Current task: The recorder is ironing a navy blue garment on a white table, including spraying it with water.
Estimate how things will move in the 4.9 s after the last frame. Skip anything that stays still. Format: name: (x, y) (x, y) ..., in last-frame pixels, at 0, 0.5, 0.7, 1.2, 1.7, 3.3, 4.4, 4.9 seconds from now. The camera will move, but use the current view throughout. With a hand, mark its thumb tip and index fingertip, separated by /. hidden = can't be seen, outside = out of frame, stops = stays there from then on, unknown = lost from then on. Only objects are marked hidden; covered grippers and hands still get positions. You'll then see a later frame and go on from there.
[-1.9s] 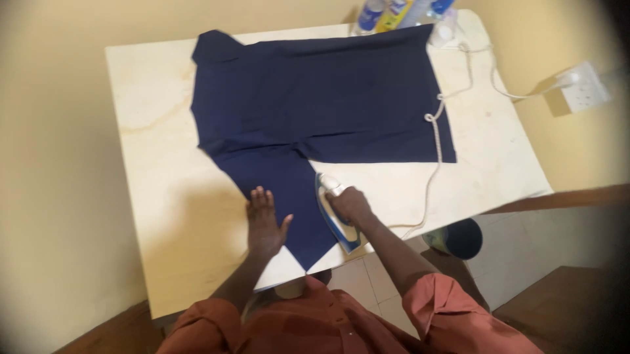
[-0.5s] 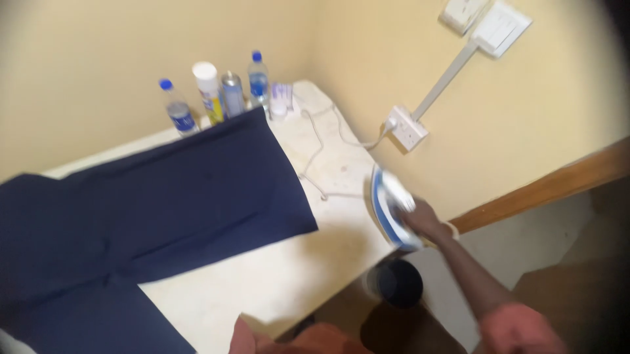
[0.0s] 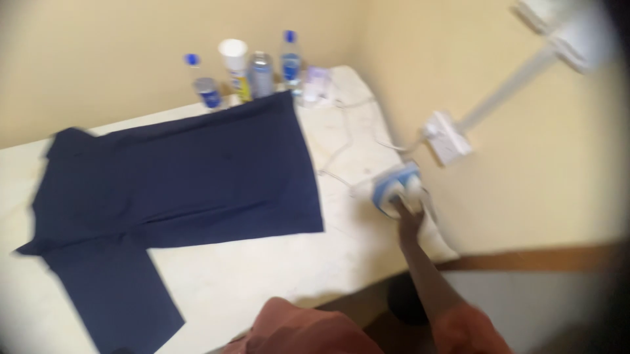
navy blue garment: (167, 182) (143, 192) (134, 201) (171, 217) (181, 261) (170, 299) (128, 308) (144, 309)
blue and white iron: (398, 190) (374, 228) stops
right hand: (372, 187)/(377, 180) (324, 246)/(334, 242) (291, 240)/(309, 239) (330, 245)/(329, 246) (351, 292)/(350, 291) unknown

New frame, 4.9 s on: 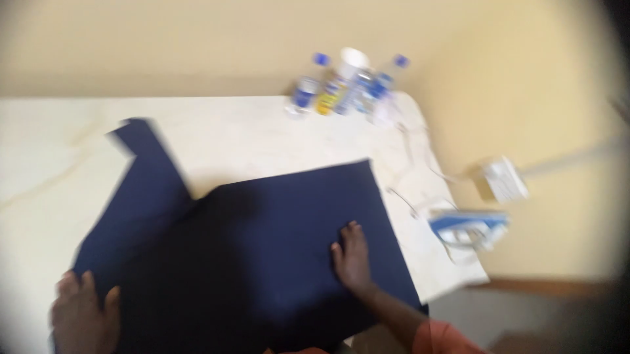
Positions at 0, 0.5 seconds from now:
navy blue garment: (241, 265) (260, 251)
left hand: (116, 290)/(85, 273) (140, 263)/(135, 246)
right hand: (336, 248)/(342, 233) (392, 246)/(404, 231)

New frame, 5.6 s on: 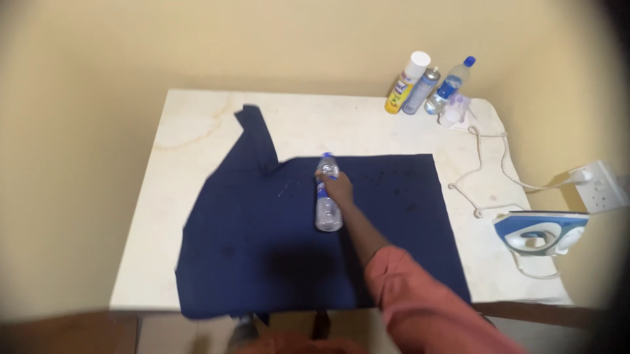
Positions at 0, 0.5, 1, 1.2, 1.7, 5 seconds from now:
navy blue garment: (310, 236) (310, 236) (301, 229) (298, 225) (297, 223) (319, 217)
clear water bottle with blue cap and dark blue label: (328, 194) (250, 218) (214, 243) (208, 244) (255, 259) (455, 100)
right hand: (320, 175)/(331, 181) (240, 201)/(258, 201) (211, 221)/(226, 224) (215, 221)/(226, 227) (257, 234)/(268, 241) (524, 269)/(542, 269)

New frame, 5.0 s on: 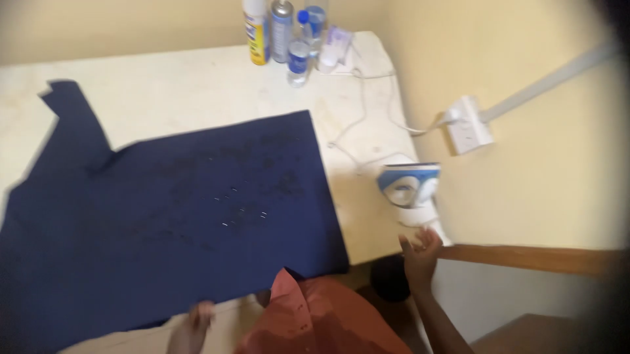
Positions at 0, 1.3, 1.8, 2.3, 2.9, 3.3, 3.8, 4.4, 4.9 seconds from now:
navy blue garment: (177, 226) (169, 244) (164, 237) (160, 232) (170, 227) (152, 205) (161, 217) (152, 225) (160, 232)
blue and white iron: (409, 186) (327, 214) (312, 168) (313, 180) (336, 250) (331, 242) (312, 187) (309, 153) (309, 147)
left hand: (206, 326)/(207, 322) (332, 272)/(317, 272) (327, 270)/(312, 270) (325, 271)/(311, 271) (280, 157)/(276, 151) (286, 132)/(281, 132) (285, 133)/(279, 132) (279, 130)/(278, 131) (278, 131)/(279, 132)
right hand: (404, 244)/(425, 239) (314, 194)/(327, 197) (299, 147)/(311, 153) (301, 164)/(313, 166) (327, 244)/(340, 242) (326, 238)/(332, 235) (303, 169)/(315, 177) (298, 134)/(309, 138) (297, 128)/(307, 129)

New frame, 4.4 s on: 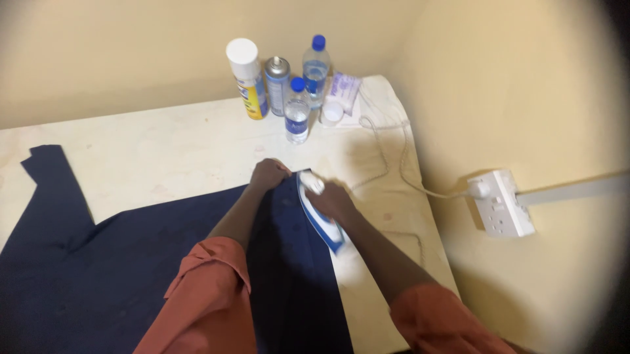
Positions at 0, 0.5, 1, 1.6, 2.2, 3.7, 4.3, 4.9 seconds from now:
navy blue garment: (153, 275) (162, 279) (164, 281) (171, 293) (171, 293) (171, 293) (171, 293) (167, 322)
blue and white iron: (320, 209) (321, 201) (340, 296) outside (355, 328) (20, 309) (2, 315) outside
left hand: (290, 174)/(289, 174) (289, 174)/(290, 175) (292, 172)/(294, 173) (347, 333)/(324, 296) outside/(338, 327) outside outside outside
right hand: (308, 191)/(321, 191) (306, 182)/(319, 180) (327, 282)/(343, 285) outside (342, 326)/(355, 314) outside/(16, 286) outside/(13, 300) outside/(11, 306)

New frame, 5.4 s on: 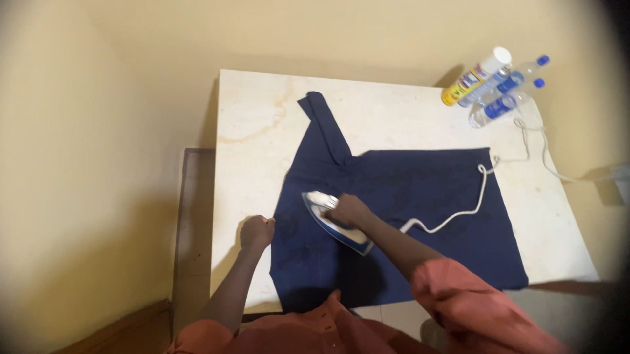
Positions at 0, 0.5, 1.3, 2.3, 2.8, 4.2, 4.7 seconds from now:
blue and white iron: (337, 222) (326, 217) (357, 274) (361, 221) (392, 200) (502, 167) (490, 214)
left hand: (273, 217)/(267, 225) (296, 182)/(288, 181) (289, 194)/(286, 182) (321, 216)/(301, 194) (341, 191)/(334, 170) (406, 171)/(398, 147) (490, 174)/(484, 168)
right hand: (322, 215)/(340, 214) (311, 209)/(330, 215) (346, 267)/(360, 265) (348, 216)/(357, 213) (376, 186)/(385, 192) (498, 154)/(504, 164) (484, 204)/(484, 201)

